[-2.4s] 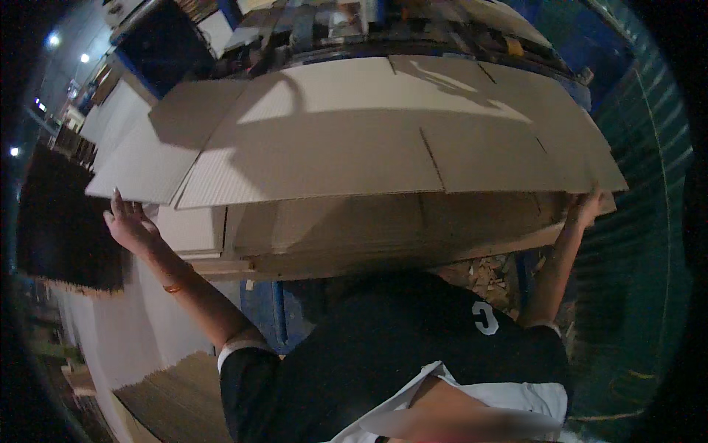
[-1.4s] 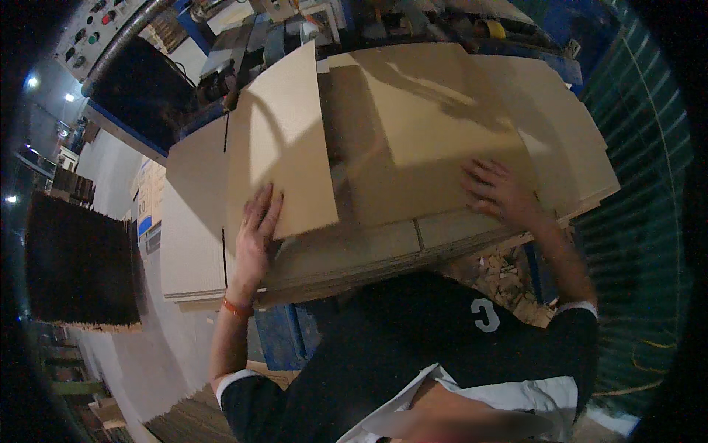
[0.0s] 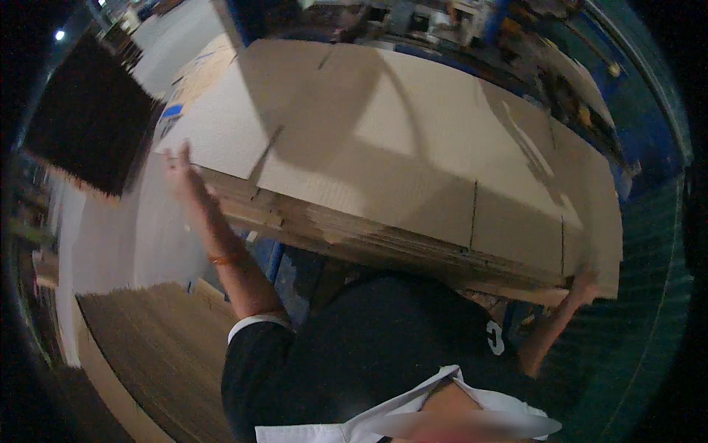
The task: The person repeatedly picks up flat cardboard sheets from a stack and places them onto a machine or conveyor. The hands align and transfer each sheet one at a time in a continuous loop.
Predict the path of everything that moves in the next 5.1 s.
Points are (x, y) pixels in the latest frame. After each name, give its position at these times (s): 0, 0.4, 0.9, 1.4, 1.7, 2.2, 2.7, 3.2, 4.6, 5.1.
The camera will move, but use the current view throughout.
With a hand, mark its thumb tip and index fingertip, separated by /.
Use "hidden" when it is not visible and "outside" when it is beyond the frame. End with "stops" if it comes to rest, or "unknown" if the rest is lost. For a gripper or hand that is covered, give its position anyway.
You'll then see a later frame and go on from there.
slotted brown cardboard sheet: (409, 150) (451, 151) (459, 173) (470, 121) (470, 76) (506, 44) hidden hidden hidden hidden
slotted brown cardboard sheet: hidden (393, 230) (393, 230) (393, 230) (393, 230) (393, 230) (461, 156) (447, 158) (451, 107) (459, 56)
left hand: (182, 145)/(168, 147) (173, 125)/(176, 114) (324, 222)/(349, 205) (346, 154)/(374, 121) (373, 79)/(392, 57) (224, 136)/(201, 115) (168, 156)/(156, 149) (160, 113)/(166, 105) (369, 125)/(385, 94) (354, 95)/(359, 61)
right hand: (581, 260)/(591, 267) (616, 263)/(621, 260) (509, 298)/(503, 285) (521, 223)/(522, 196) (527, 152)/(530, 131) (566, 252)/(588, 256) (599, 266)/(606, 268) (623, 270)/(623, 267) (485, 186)/(489, 148) (527, 122)/(533, 119)

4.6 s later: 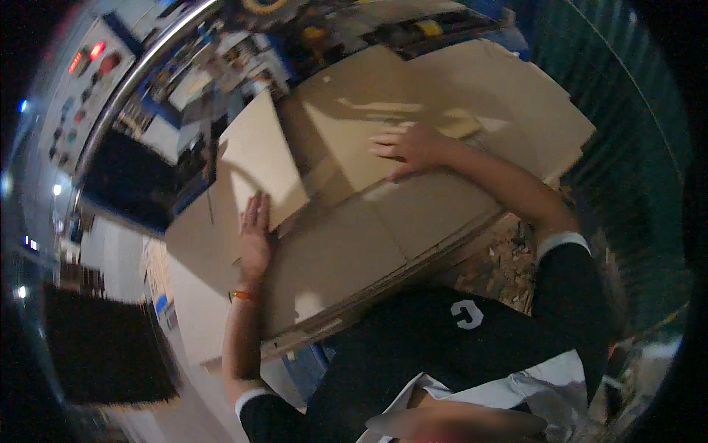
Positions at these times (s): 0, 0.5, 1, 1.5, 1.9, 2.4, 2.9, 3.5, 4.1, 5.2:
slotted brown cardboard sheet: (326, 144) (308, 91) hidden hidden hidden hidden hidden hidden hidden hidden
slotted brown cardboard sheet: (371, 221) (371, 221) (371, 221) (396, 157) (384, 174) (346, 214) (348, 190) (305, 121) hidden hidden
slotted brown cardboard sheet: hidden hidden hidden hidden hidden (502, 116) (502, 116) (502, 116) (371, 178) (345, 198)
left hand: (277, 224)/(265, 195) (251, 211)/(231, 187) (208, 327)/(189, 329) (175, 352)/(165, 345) (172, 330)/(173, 321) (231, 339)/(222, 329) (286, 302)/(284, 274) (240, 192)/(235, 170) (203, 329)/(186, 344) (297, 301)/(305, 278)
right hand: (395, 182)/(373, 151) (389, 91)/(392, 83) (497, 48)/(502, 46) (583, 110)/(587, 108) (586, 159)/(587, 164) (487, 256)/(469, 246) (470, 228)/(448, 216) (395, 108)/(394, 106) (549, 139)/(558, 135) (475, 228)/(461, 221)

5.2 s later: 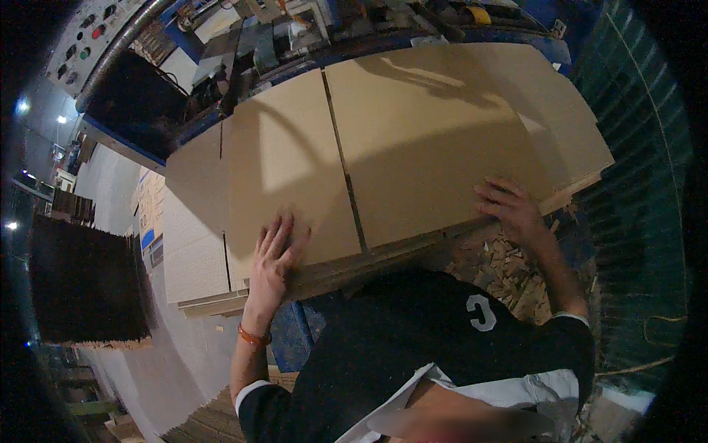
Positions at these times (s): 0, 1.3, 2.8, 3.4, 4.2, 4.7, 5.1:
slotted brown cardboard sheet: (548, 122) (355, 155) (358, 115) (331, 47) hidden hidden hidden
slotted brown cardboard sheet: hidden hidden (373, 218) (373, 218) (365, 143) (370, 167) (361, 127)
left hand: (295, 253)/(308, 230) (197, 270)/(178, 278) (276, 208)/(279, 177) (258, 154)/(234, 124) (156, 277)/(147, 271) (286, 274)/(290, 246) (277, 223)/(290, 196)
right hand: (491, 216)/(480, 206) (573, 161)/(584, 150) (472, 170)/(455, 140) (466, 117)/(457, 88) (604, 128)/(610, 121) (490, 238)/(479, 229) (480, 184)/(467, 159)

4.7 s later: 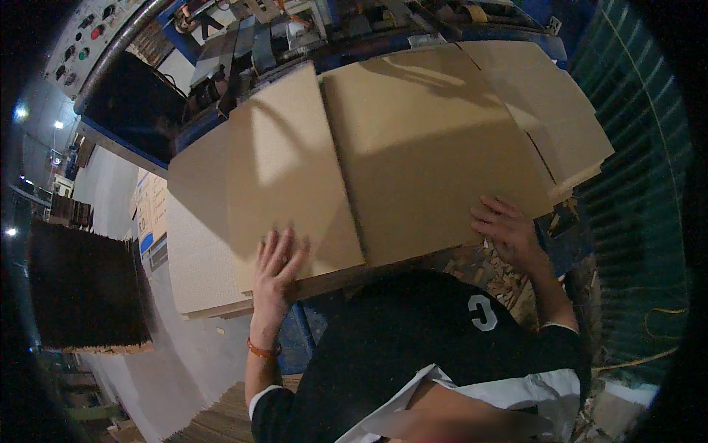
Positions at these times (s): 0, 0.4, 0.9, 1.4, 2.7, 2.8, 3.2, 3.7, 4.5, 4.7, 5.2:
slotted brown cardboard sheet: (371, 164) (360, 124) (352, 69) (350, 51) hidden hidden hidden hidden hidden hidden hidden
slotted brown cardboard sheet: (542, 111) (542, 111) (542, 111) (542, 111) (383, 158) (384, 162) (357, 127) (326, 112) (334, 61) (294, 43) hidden
slotted brown cardboard sheet: hidden hidden hidden hidden (551, 109) (551, 109) (551, 109) (551, 109) (551, 109) (551, 109) (341, 163)
left hand: (289, 272)/(292, 244) (279, 222)/(291, 194) (271, 129)/(260, 101) (184, 243)/(158, 249) (254, 273)/(243, 250) (279, 270)/(278, 242) (286, 227)/(297, 198) (284, 185)/(284, 155) (305, 106)/(291, 80) (277, 148)/(243, 134) (205, 244)/(181, 256)
right hand: (491, 232)/(480, 223) (479, 179)/(466, 155) (430, 95)/(422, 76) (405, 97)/(412, 71) (499, 236)/(486, 225) (496, 233)/(482, 224) (483, 189)/(468, 164) (477, 158)/(461, 136) (456, 76)/(461, 67) (483, 99)/(481, 81) (573, 142)/(582, 133)

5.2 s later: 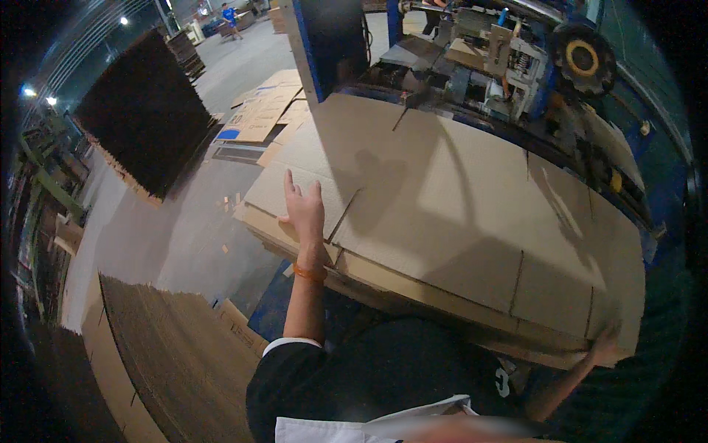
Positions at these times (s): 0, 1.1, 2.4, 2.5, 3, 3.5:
slotted brown cardboard sheet: (465, 216) (504, 231) (492, 216) (501, 210) (515, 183) (510, 116)
left hand: (318, 182)/(286, 172) (365, 250)/(393, 235) (383, 172)/(377, 140) (395, 203)/(393, 152) (424, 206)/(431, 156) (378, 161)/(361, 126)
right hand: (609, 326)/(620, 324) (528, 344)/(524, 332) (584, 241)/(591, 235) (578, 263)/(589, 245) (545, 280)/(561, 247) (585, 278)/(595, 264)

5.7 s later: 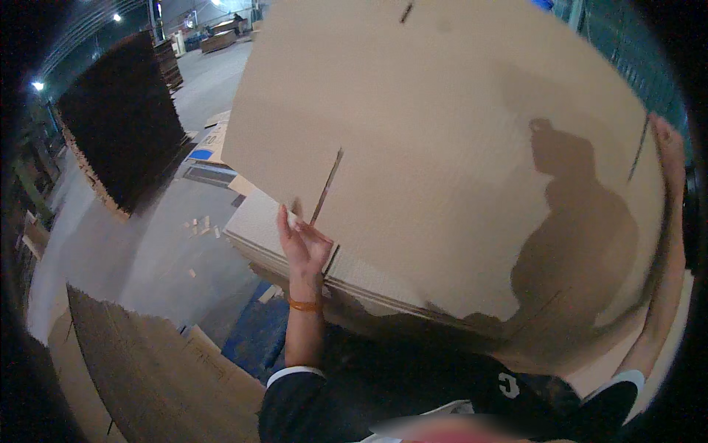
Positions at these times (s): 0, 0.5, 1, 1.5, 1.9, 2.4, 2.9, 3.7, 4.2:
slotted brown cardboard sheet: (454, 166) (465, 243) (530, 248) (514, 248) (517, 241) (520, 201) (530, 183) (582, 168) hidden
left hand: (282, 202)/(311, 195) (290, 225)/(289, 223) (310, 214)/(310, 215) (375, 274)/(409, 259) (384, 272)/(411, 256) (399, 226)/(422, 213) (414, 179)/(434, 162) (310, 186)/(285, 163) (254, 210)/(228, 204)
right hand: (636, 139)/(637, 129) (589, 368)/(609, 365) (605, 368)/(617, 363) (511, 352)/(511, 332) (508, 346)/(511, 318) (521, 302)/(530, 266) (524, 237)/(529, 221) (561, 274)/(566, 245) (584, 311)/(594, 293)

